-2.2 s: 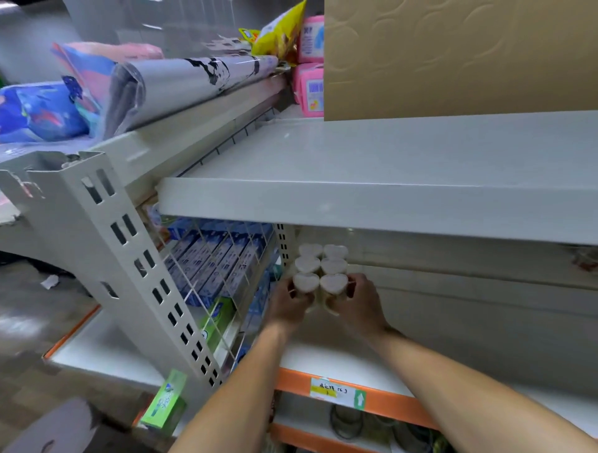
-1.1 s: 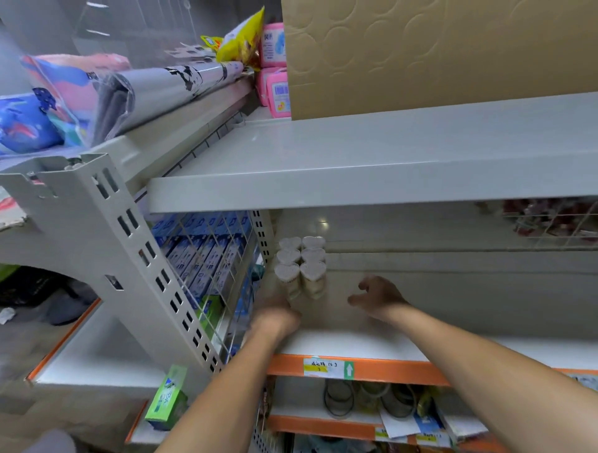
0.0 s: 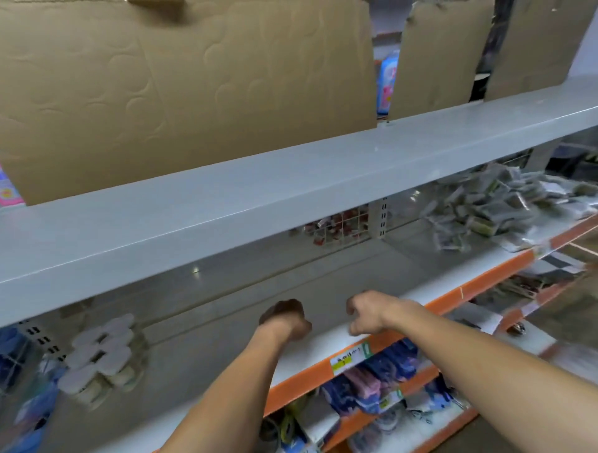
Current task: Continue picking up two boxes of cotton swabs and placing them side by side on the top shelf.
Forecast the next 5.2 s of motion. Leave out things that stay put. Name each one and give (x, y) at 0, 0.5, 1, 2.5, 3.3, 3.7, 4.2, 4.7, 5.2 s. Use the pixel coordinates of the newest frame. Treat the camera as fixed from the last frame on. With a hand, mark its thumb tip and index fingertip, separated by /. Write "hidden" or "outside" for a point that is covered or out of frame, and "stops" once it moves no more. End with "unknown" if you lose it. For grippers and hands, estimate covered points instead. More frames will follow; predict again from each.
heart-shaped cotton swab box: hidden hidden hidden hidden hidden hidden (523, 208) (529, 192) (527, 193)
heart-shaped cotton swab box: hidden hidden hidden hidden (533, 198) (531, 198) (536, 196) (544, 190) (550, 186)
left hand: (306, 321)/(299, 322) (394, 301)/(390, 304) (447, 276)/(440, 276) (547, 212)/(536, 209) (532, 204)/(528, 185) (522, 200)/(524, 190) (521, 212)/(514, 197) (538, 186)/(526, 192) (538, 186)/(523, 191)
right hand: (351, 331)/(353, 315) (443, 311)/(437, 293) (488, 287)/(482, 279) (578, 218)/(568, 212) (546, 204)/(547, 206) (529, 202)/(531, 209) (538, 206)/(530, 197) (546, 205)/(537, 198) (539, 189)/(531, 193)

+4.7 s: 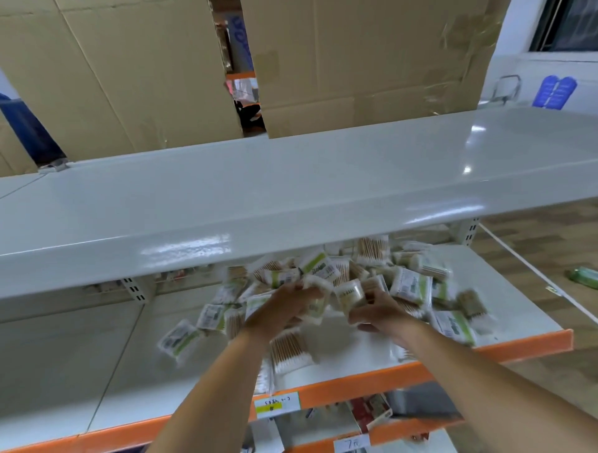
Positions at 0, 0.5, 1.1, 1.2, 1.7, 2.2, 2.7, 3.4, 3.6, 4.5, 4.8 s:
heart-shaped cotton swab box: (315, 299) (311, 300) (282, 301) (271, 305) (193, 325) (83, 363) outside outside outside outside outside
heart-shaped cotton swab box: (350, 299) (341, 301) (316, 300) (305, 301) (229, 313) (129, 354) outside outside outside outside outside
left hand: (324, 295)/(322, 295) (322, 295)/(322, 290) (292, 302)/(288, 296) (280, 304)/(274, 301) (201, 319)/(198, 314) (91, 359)/(87, 352) outside outside outside outside outside
right hand: (348, 324)/(350, 305) (328, 299)/(324, 299) (301, 297)/(310, 298) (291, 298)/(299, 300) (212, 313)/(227, 312) (105, 349)/(129, 352) outside outside outside outside outside

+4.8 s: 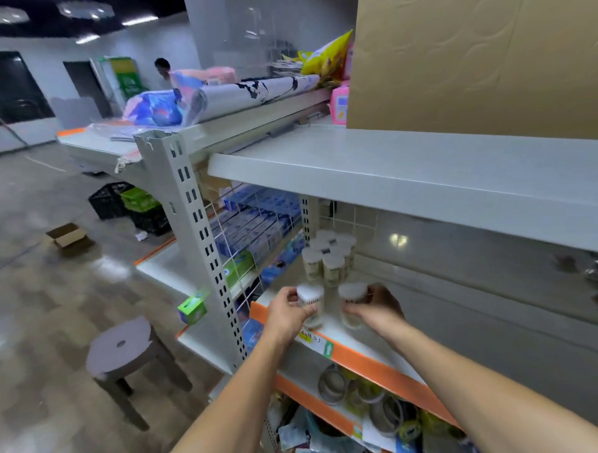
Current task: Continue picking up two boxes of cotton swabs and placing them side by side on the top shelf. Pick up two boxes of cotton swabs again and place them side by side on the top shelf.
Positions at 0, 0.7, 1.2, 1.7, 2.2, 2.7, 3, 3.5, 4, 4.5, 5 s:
heart-shaped cotton swab box: (310, 305) (299, 281) (299, 273) (302, 270) (302, 272) (302, 274) (302, 274) (302, 274) (302, 274) hidden hidden
heart-shaped cotton swab box: (352, 305) (326, 282) (322, 280) (325, 278) (326, 279) (325, 281) (325, 281) (325, 281) (325, 281) hidden hidden
left hand: (317, 307)/(302, 293) (303, 288)/(298, 273) (301, 279)/(296, 261) (303, 278)/(297, 261) (300, 282)/(296, 267) (295, 303)/(291, 295) (329, 316)/(323, 311) (456, 357)/(445, 344) outside outside outside
right hand: (339, 306)/(355, 297) (313, 284)/(331, 280) (309, 281)/(330, 277) (311, 279)/(332, 277) (312, 290)/(336, 284) (342, 315)/(351, 320) (385, 345)/(394, 332) (536, 425)/(544, 408) outside outside outside

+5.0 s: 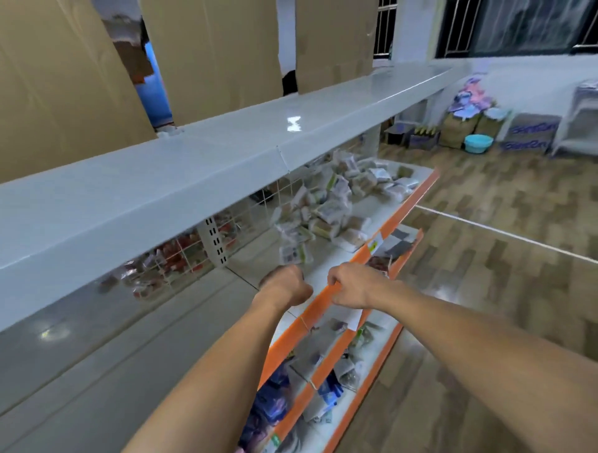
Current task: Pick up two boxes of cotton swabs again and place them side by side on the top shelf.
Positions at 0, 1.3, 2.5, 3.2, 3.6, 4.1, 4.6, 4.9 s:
heart-shaped cotton swab box: hidden hidden (384, 157) (378, 163) (377, 165) (374, 159) (375, 161) (374, 168)
left hand: (303, 287)/(295, 293) (406, 197)/(394, 197) (369, 179)/(362, 168) (376, 165)/(368, 170) (379, 164)/(370, 171) (376, 164)/(368, 171) (371, 167)/(366, 171) (368, 171)/(367, 175)
right hand: (336, 295)/(330, 281) (424, 196)/(418, 191) (393, 165)/(388, 163) (383, 154)/(385, 165) (375, 162)/(384, 164) (374, 156)/(373, 152) (377, 161)/(369, 159) (375, 170)/(368, 164)

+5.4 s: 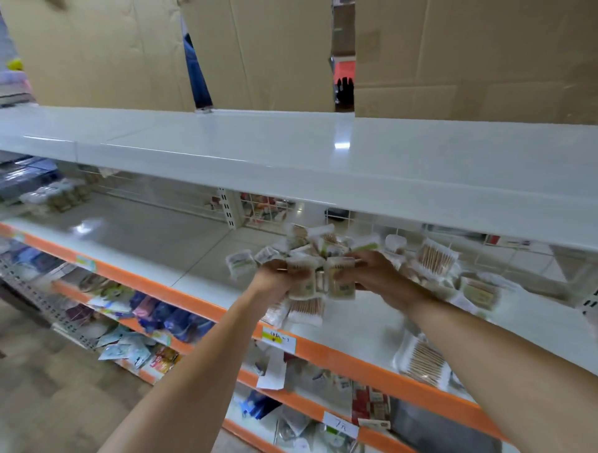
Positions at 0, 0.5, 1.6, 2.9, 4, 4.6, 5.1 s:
heart-shaped cotton swab box: (302, 278) (226, 274) (86, 267) outside (1, 211) (1, 208) (6, 208)
heart-shaped cotton swab box: (340, 277) (265, 271) (136, 261) (47, 236) (21, 209) (19, 211) (11, 208)
left hand: (308, 279)/(304, 274) (235, 267)/(230, 269) (90, 262)/(88, 260) outside (3, 209)/(1, 207) (2, 211)/(5, 203) (2, 209)/(11, 201)
right hand: (337, 281)/(337, 265) (253, 271)/(261, 252) (125, 261)/(134, 243) (35, 236)/(45, 221) (10, 213)/(15, 198) (8, 213)/(17, 196) (3, 208)/(7, 192)

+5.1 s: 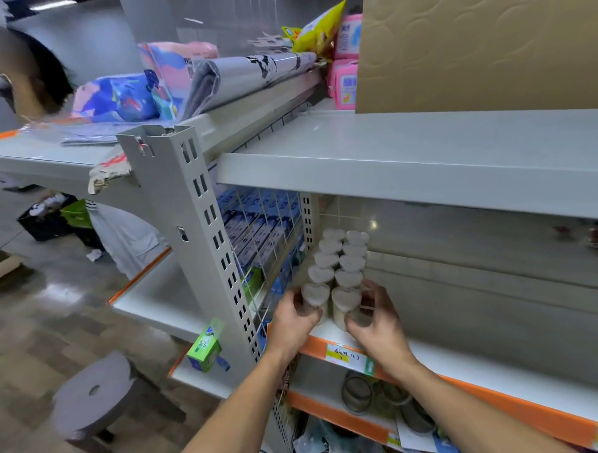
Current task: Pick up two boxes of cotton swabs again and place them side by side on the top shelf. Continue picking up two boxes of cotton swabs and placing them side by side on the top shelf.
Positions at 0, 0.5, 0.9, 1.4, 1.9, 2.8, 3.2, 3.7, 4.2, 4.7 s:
left hand: (327, 309)/(311, 287) (326, 308)/(312, 285) (315, 317)/(300, 298) (364, 350)/(354, 346) (540, 395)/(522, 382) outside outside outside outside outside
right hand: (340, 311)/(358, 281) (339, 312)/(354, 285) (365, 324)/(377, 297) (429, 354)/(431, 330) outside/(592, 419) outside outside outside unknown

